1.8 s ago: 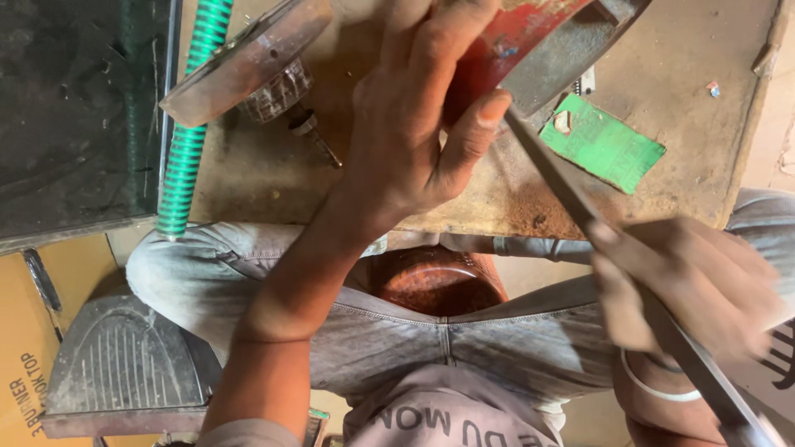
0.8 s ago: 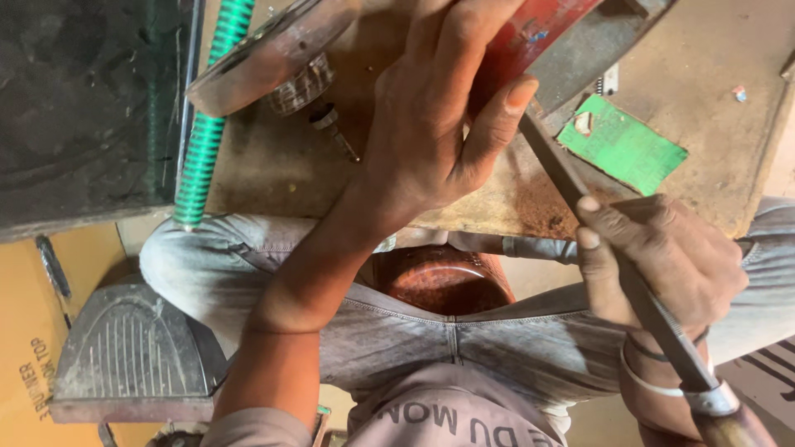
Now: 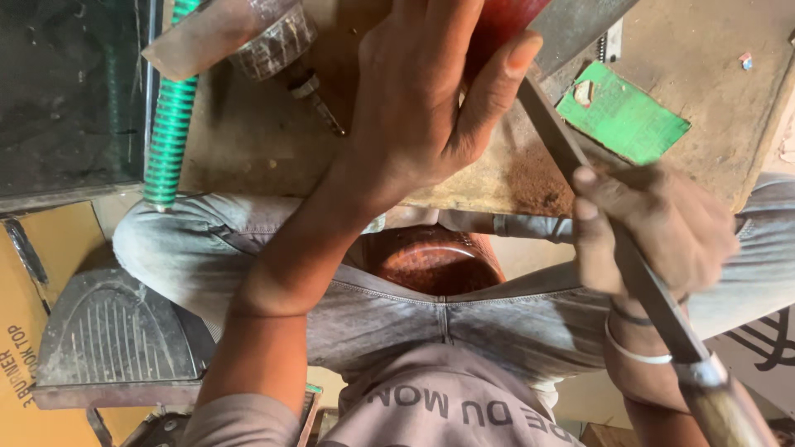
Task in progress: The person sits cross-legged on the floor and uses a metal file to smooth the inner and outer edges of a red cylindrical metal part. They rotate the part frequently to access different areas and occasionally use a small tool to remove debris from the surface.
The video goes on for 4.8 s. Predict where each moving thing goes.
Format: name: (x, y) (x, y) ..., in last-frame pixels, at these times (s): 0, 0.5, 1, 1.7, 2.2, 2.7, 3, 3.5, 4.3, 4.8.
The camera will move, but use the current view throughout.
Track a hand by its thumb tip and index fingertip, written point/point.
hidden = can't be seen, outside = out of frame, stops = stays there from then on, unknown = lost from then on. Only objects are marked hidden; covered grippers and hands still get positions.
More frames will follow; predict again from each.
red cylindrical metal housing: (540, 22) (544, 26) (538, 21) outside outside outside outside outside outside (532, 31)
metal file with wooden handle: (640, 271) (671, 248) (696, 243) (707, 238) (772, 251) outside outside outside outside (762, 233)
left hand: (504, 62)/outside (525, 48)/outside (529, 61)/outside (520, 41)/outside (532, 79)/outside (525, 103)/outside (531, 86)/outside (523, 82)/outside (520, 96)/outside (529, 105)/outside
right hand: (585, 191)/(595, 194) (611, 200)/(622, 191) (664, 196)/(680, 173) (668, 166)/(686, 155) (724, 191)/(738, 174) (740, 162)/(766, 140) outside outside outside/(779, 123) (710, 163)/(730, 134)

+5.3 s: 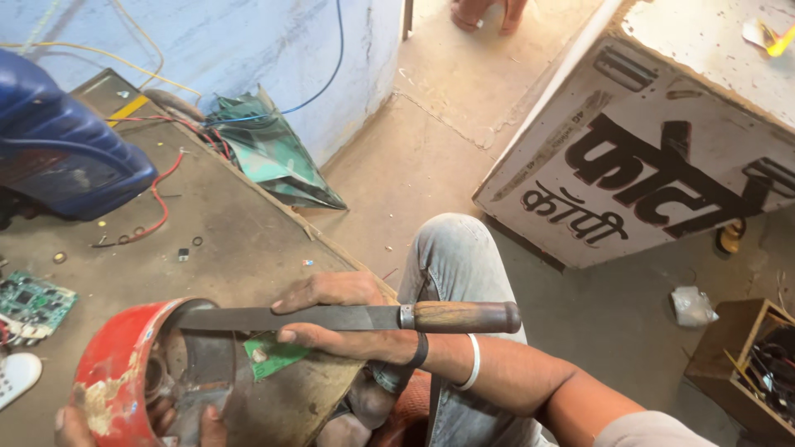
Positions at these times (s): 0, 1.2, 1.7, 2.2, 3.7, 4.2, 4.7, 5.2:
red cylindrical metal housing: (152, 375) (176, 357) (163, 343) (151, 331) (127, 368) (124, 368) (125, 367) (141, 347)
metal file with wooden handle: (348, 318) (361, 323) (375, 313) (361, 298) (378, 264) (369, 271) (362, 295) (329, 316)
left hand: (207, 401)/(65, 411) (202, 402)/(92, 400) (197, 403)/(64, 412) (210, 377)/(56, 384) (165, 394)/(99, 393) (157, 398)/(104, 392) (162, 407)/(99, 390) (194, 380)/(112, 390)
right hand: (285, 336)/(284, 309) (284, 333)/(284, 308) (293, 317)/(293, 294) (283, 304)/(294, 278) (354, 246)/(348, 245) (349, 262)/(343, 256) (316, 289)/(328, 270) (277, 309)/(280, 285)

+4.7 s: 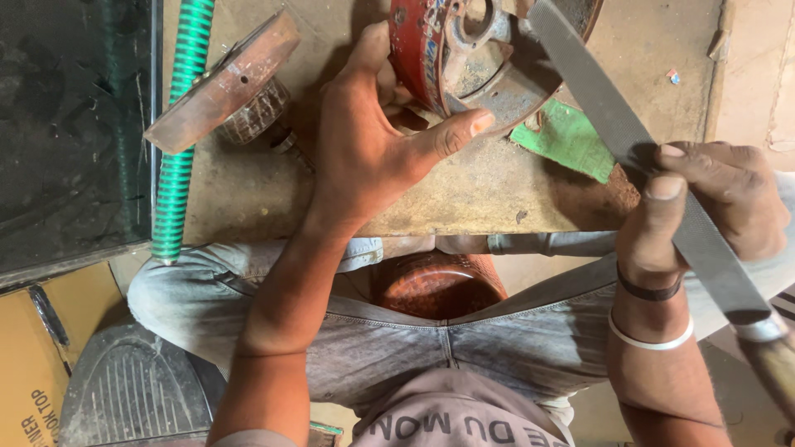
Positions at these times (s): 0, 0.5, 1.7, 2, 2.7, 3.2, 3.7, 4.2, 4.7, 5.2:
red cylindrical metal housing: (491, 50) (497, 46) (493, 54) (492, 55) (512, 55) (518, 59) (456, 48) (486, 30) (518, 48) (508, 62)
metal file with wooden handle: (689, 230) (672, 218) (674, 221) (677, 209) (708, 284) (763, 140) outside (696, 96) (655, 87) (645, 70)
left hand: (480, 126)/(438, 45) (494, 129)/(429, 58) (506, 128)/(440, 48) (502, 126)/(438, 46) (493, 140)/(430, 49) (498, 144)/(434, 58) (454, 88)/(388, 25) (405, 70)/(417, 60) (432, 77)/(447, 42) (458, 146)/(441, 1)
right hand: (664, 173)/(673, 165) (638, 153)/(653, 132) (631, 152)/(641, 144) (647, 160)/(654, 139) (671, 238)/(660, 218) (792, 203)/(758, 183) (776, 173)/(752, 118) (683, 12)/(679, 12) (653, 103)/(645, 72) (558, 185)/(573, 161)

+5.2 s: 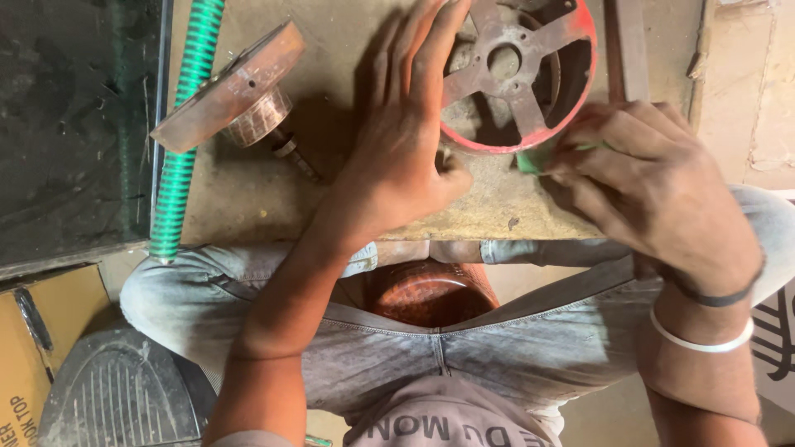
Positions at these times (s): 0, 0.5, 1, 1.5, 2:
red cylindrical metal housing: (512, 68) (508, 72) (495, 77) (508, 56) (502, 64)
green sandpaper piece: (553, 154) (541, 168) (495, 52) (526, 93) (562, 71)
left hand: (461, 146)/(456, 8) (507, 166)/(452, 8) (507, 163)/(449, 5) stops
right hand: (553, 184)/(567, 163) (577, 200)/(569, 174) (524, 87)/(490, 59) (524, 137)/(496, 111) (570, 114)/(537, 86)

